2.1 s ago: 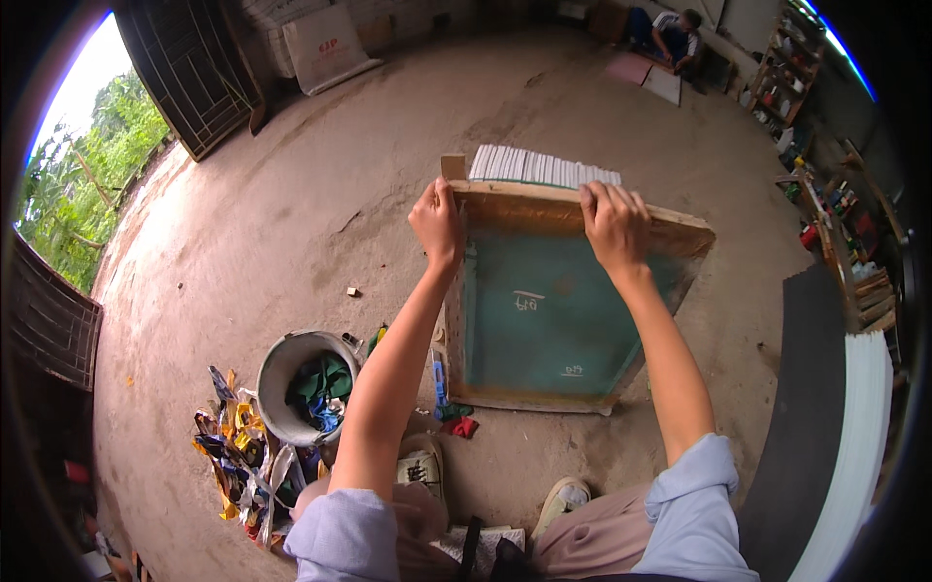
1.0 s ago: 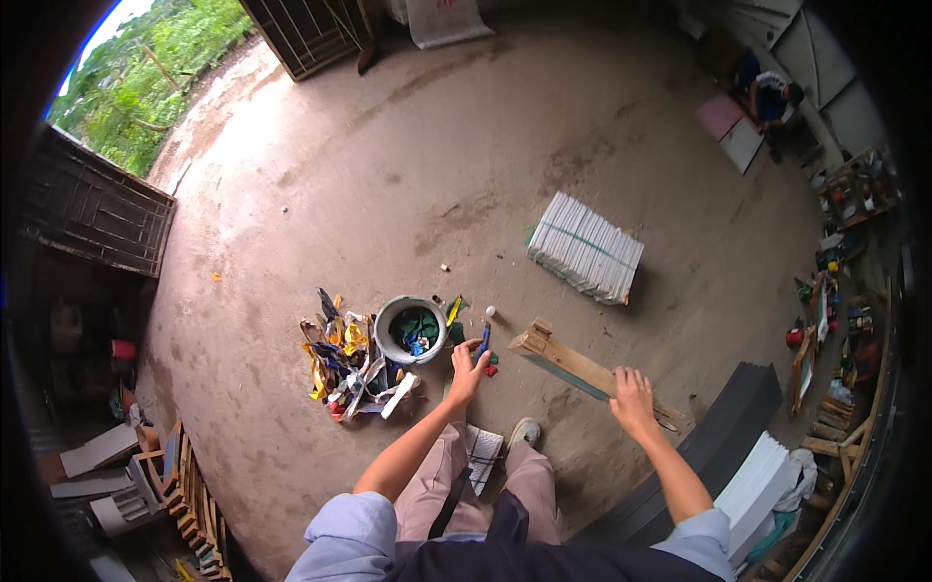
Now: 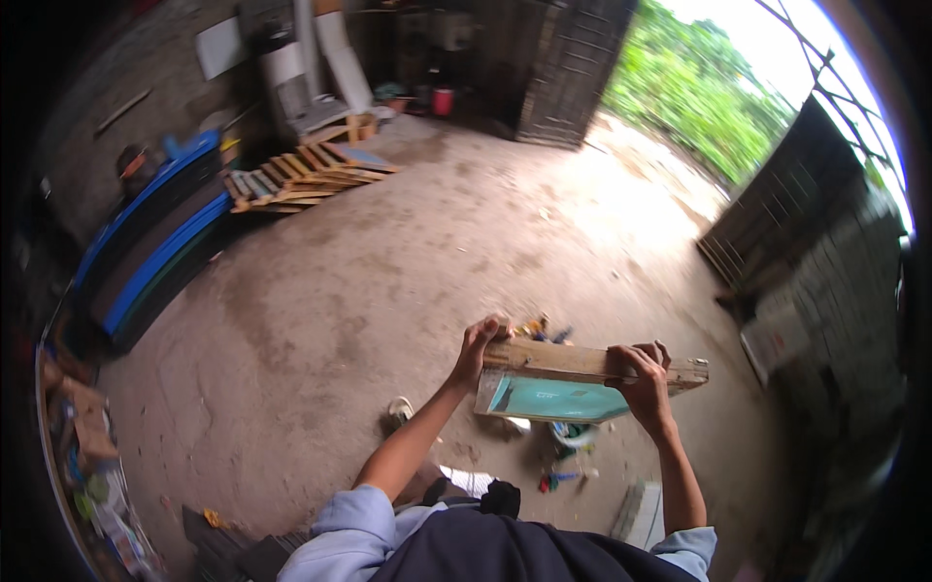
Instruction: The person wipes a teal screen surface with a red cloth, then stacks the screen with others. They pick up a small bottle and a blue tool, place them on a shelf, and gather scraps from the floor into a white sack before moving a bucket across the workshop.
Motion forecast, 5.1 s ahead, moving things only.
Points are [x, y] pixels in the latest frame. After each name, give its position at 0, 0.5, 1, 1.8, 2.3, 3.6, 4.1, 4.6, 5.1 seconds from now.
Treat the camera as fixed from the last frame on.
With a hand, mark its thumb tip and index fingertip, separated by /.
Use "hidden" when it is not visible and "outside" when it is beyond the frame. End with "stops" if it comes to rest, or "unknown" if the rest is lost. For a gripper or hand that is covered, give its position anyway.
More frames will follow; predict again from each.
wooden frame with teal screen: [571, 390] [325, 238] [336, 184] [412, 138] [387, 144] [358, 153] [374, 155] stops
left hand: [492, 319]/[508, 334] [348, 191]/[336, 196] [313, 139]/[320, 148] [322, 131]/[326, 134] [328, 156]/[326, 160] [354, 131]/[352, 127] [382, 134]/[385, 137] [387, 189]/[388, 193] [411, 281]/[413, 287]
right hand: [607, 384]/[612, 350] [372, 182]/[375, 197] [335, 148]/[341, 150] [399, 105]/[405, 99] [375, 124]/[376, 115] [387, 136]/[385, 135] [400, 182]/[405, 183] [302, 295]/[307, 295] [298, 346]/[301, 346]

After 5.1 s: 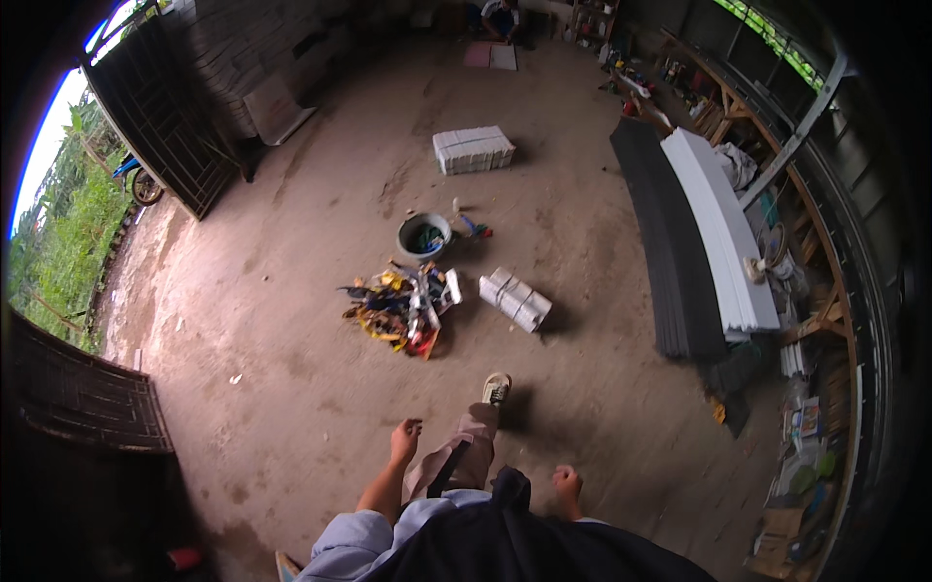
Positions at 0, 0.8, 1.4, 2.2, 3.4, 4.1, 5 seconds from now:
black bottle cap: hidden hidden hidden hidden [442, 192] [465, 196] [461, 195]
left hand: [415, 425]/[418, 421] [519, 281]/[519, 279] [516, 251]/[512, 251] [452, 240]/[448, 241] [449, 206]/[440, 202] [469, 207]/[462, 204] [475, 201]/[471, 204]
right hand: [562, 469]/[558, 468] [650, 281]/[645, 281] [580, 168]/[576, 171] [455, 199]/[451, 201] [443, 197]/[437, 193] [469, 199]/[461, 195] [468, 195]/[459, 193]

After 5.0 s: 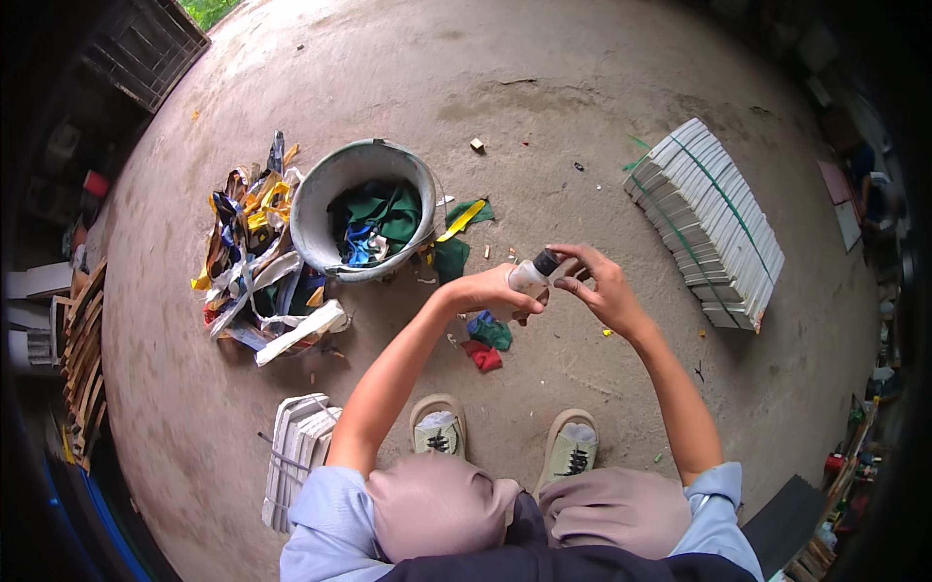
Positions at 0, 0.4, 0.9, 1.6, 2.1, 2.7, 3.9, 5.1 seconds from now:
small whitish plastic bottle: [526, 281] [533, 287] [538, 286] [552, 264] [557, 277] [501, 287] [513, 178] hidden
black bottle cap: [546, 262] [559, 276] [576, 278] hidden hidden hidden [530, 145] hidden
blue utility knife: [485, 319] [485, 319] hidden hidden hidden hidden [655, 118] hidden
left hand: [544, 315]/[542, 303] [546, 322]/[536, 311] [551, 312]/[540, 299] [563, 284]/[552, 264] [562, 290]/[555, 271] [510, 290]/[495, 278] [598, 160]/[542, 171] unknown
right hand: [554, 283]/[554, 250] [561, 291]/[553, 265] [552, 291]/[571, 277] [566, 250]/[577, 273] [576, 251]/[581, 268] [509, 260]/[517, 273] [635, 147]/[626, 164] unknown

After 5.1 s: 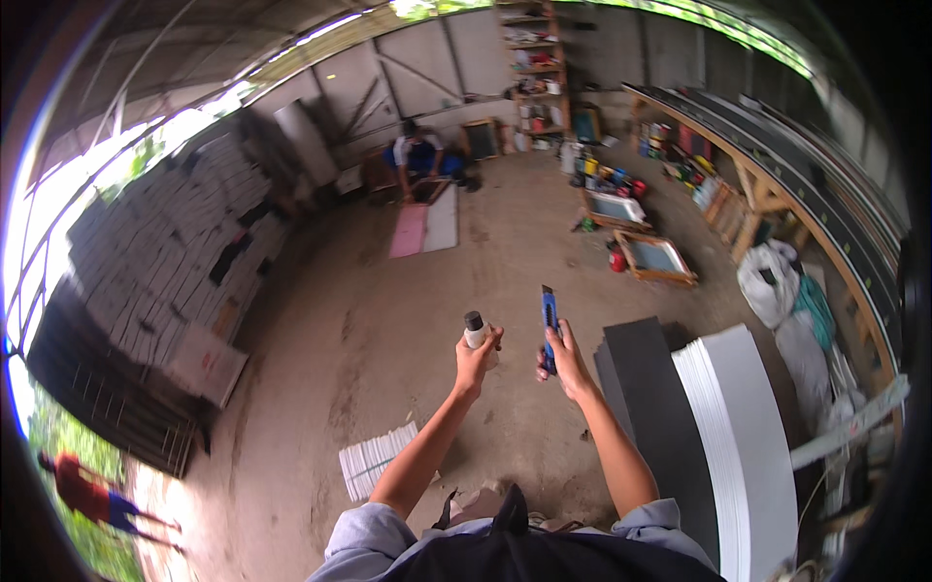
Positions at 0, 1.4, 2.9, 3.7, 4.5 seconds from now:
small whitish plastic bottle: [479, 340] [508, 123] [529, 75] [540, 62] [538, 61]
black bottle cap: [473, 320] [505, 112] [528, 71] [538, 60] [538, 59]
blue utility knife: [549, 326] [536, 122] [540, 76] [547, 63] hidden
left hand: [501, 328]/[495, 333] [508, 116]/[511, 119] [530, 74]/[527, 73] [541, 62]/[537, 59] [542, 64]/[537, 59]
right hand: [547, 330]/[544, 329] [533, 128]/[537, 122] [536, 79]/[542, 76] [546, 66]/[548, 63] [544, 63]/[546, 62]

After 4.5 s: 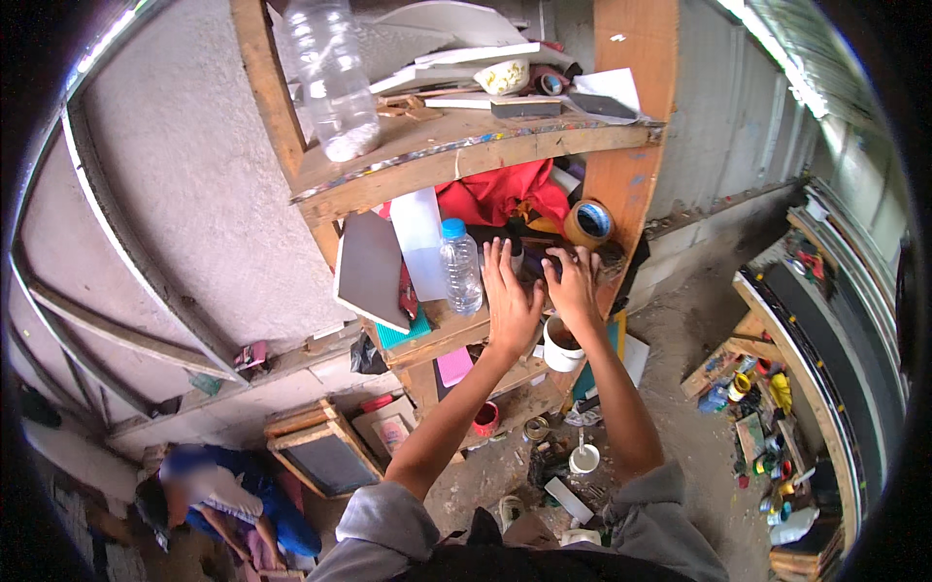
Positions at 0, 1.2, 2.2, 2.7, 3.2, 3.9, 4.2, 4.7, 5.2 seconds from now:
left hand: [536, 284]/[505, 244] outside unknown
right hand: [544, 263]/[552, 252] outside unknown

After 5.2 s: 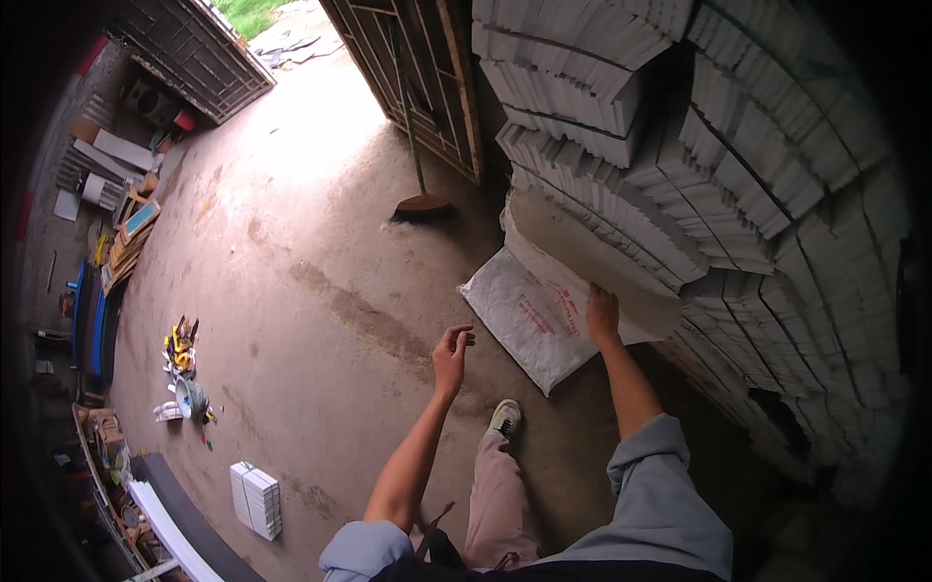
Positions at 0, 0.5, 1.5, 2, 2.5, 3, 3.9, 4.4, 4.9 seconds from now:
white woven sack with red print: [561, 295] [572, 287] [182, 406] [150, 442] [158, 468] [155, 450] [153, 458] [176, 441] [174, 433]
left hand: [464, 332]/[470, 327] [429, 322]/[416, 302] [165, 477]/[158, 465] [139, 479]/[133, 476] [117, 481]/[113, 477] [118, 480]/[113, 481] [121, 455]/[115, 452] [151, 435]/[144, 432] [148, 420]/[144, 421]
right hand: [588, 301]/[594, 282] [519, 370]/[511, 358] [178, 488]/[175, 490] [134, 464]/[133, 468] [114, 414]/[111, 409] [121, 416]/[122, 411] [149, 421]/[148, 409] [169, 415]/[169, 405] [153, 401]/[154, 397]

